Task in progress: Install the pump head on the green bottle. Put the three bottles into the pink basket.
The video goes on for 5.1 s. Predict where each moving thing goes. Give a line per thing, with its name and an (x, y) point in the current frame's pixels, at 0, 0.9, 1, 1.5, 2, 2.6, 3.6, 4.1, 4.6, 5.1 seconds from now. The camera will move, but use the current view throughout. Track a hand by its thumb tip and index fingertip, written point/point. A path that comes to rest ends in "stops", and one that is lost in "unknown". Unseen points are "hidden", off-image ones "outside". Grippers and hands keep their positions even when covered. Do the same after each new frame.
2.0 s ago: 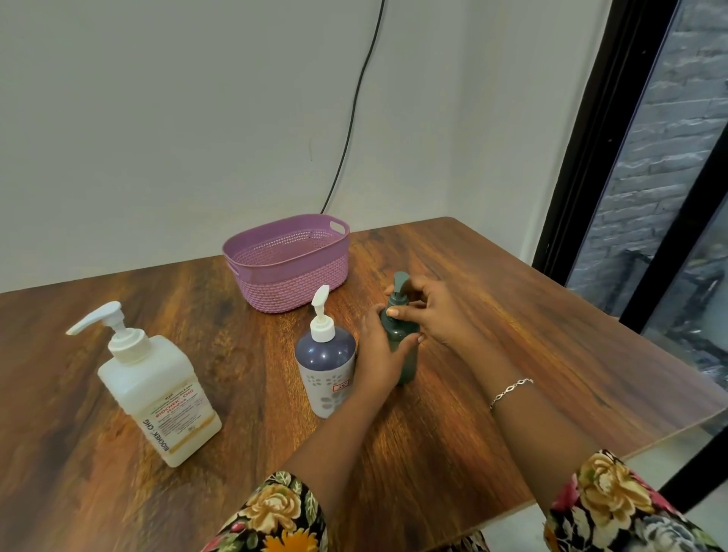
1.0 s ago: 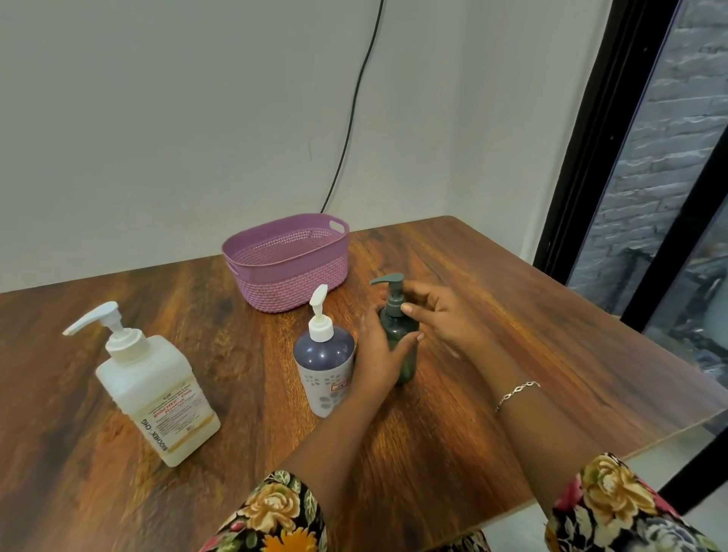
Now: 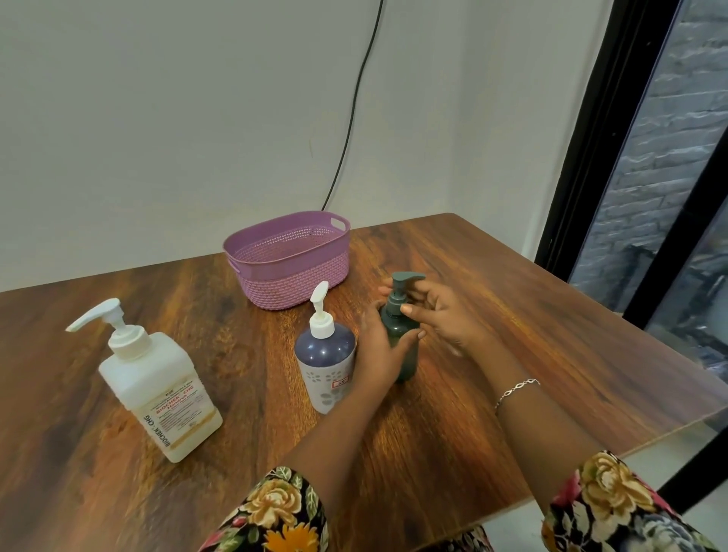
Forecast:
purple pump bottle: (326, 363) (326, 363) (326, 363) (326, 363) (326, 363) (326, 363) (312, 362) (313, 357) (267, 219) (255, 208)
left hand: (422, 327)/(388, 298) (418, 329)/(387, 298) (415, 328)/(387, 297) (409, 329)/(391, 298) (429, 338)/(371, 284) (337, 309)/(298, 275) (251, 271)/(237, 273) (240, 257)/(214, 263) (237, 258)/(225, 258) (242, 259)/(228, 261)
right hand: (399, 310)/(388, 285) (389, 312)/(380, 292) (388, 310)/(381, 291) (383, 309)/(384, 287) (387, 313)/(393, 282) (423, 276)/(402, 276) (298, 387)/(335, 314) (302, 375)/(327, 315) (261, 227)/(287, 183) (254, 221)/(268, 186)

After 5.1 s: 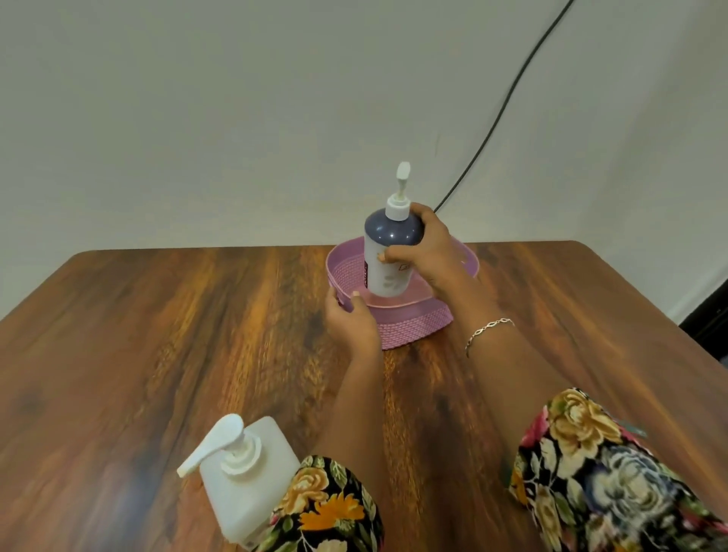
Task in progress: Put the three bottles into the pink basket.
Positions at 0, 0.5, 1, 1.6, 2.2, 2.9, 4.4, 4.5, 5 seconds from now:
green bottle: (545, 470) (545, 470) (545, 470) (545, 470) (545, 470) (552, 468) (431, 235) (429, 239) (402, 259)
green pump head: (596, 427) (596, 427) (596, 427) (596, 427) (596, 427) (592, 429) (432, 189) (434, 196) (408, 222)
purple pump bottle: (391, 250) (371, 268) (357, 281) stops
left hand: (351, 292)/(332, 286) (352, 296)/(336, 286) (350, 292)/(333, 283) (348, 292)/(334, 280) (346, 295)/(336, 285) (500, 373)/(505, 385) (411, 198)/(420, 218) (407, 207)/(415, 227) (401, 231)/(389, 254)
right hand: (380, 256)/(401, 209) (376, 285)/(365, 242) (362, 300)/(351, 260) (369, 304)/(356, 257) (544, 358)/(485, 309) (585, 500)/(529, 396) (428, 253)/(415, 210) (424, 257)/(413, 218) (411, 261)/(394, 244)

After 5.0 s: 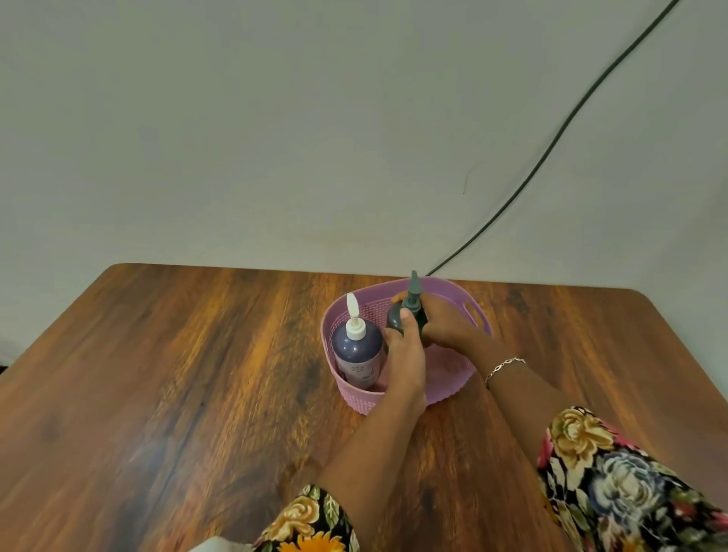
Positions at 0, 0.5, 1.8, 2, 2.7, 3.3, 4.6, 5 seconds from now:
green bottle: (406, 323) (394, 334) (395, 340) stops
green pump head: (414, 289) (403, 302) stops
white square pump bottle: outside outside outside outside outside outside (478, 307) (458, 321)

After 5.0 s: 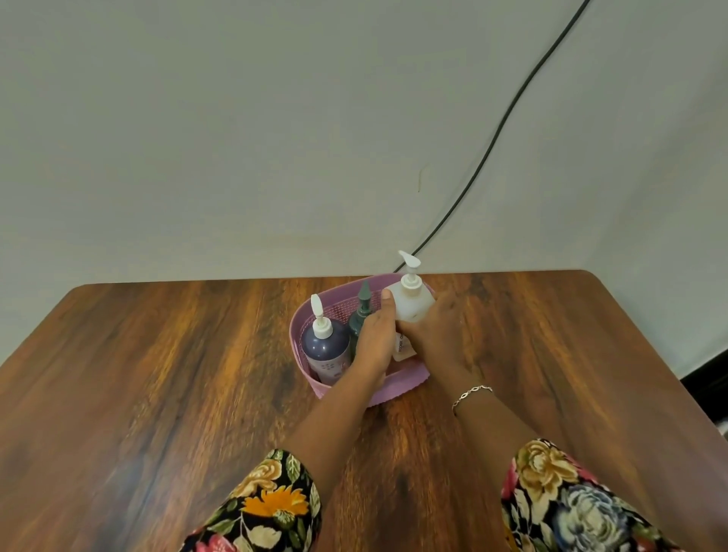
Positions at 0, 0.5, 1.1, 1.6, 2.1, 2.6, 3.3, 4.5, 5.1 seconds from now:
white square pump bottle: (409, 312) (406, 311) (368, 314) stops
pink plastic basket: (373, 340) (373, 340) (373, 340) (372, 344) (373, 343) (361, 352) (350, 416) (292, 340) (279, 299)
left hand: (385, 289)/(407, 302) (384, 299)/(402, 303) (301, 310)/(319, 314) (302, 295)/(301, 295) (310, 307)/(318, 309) (286, 341)/(291, 338) (272, 354)/(282, 349) (202, 339)/(205, 329) (210, 304)/(213, 298)
right hand: (387, 314)/(432, 294) (389, 315)/(433, 295) (412, 328)/(453, 304) (381, 348)/(433, 356) (397, 376)/(432, 352) (421, 358)/(416, 331) (402, 356)/(369, 346) (370, 350)/(373, 317) (345, 284)/(342, 276)

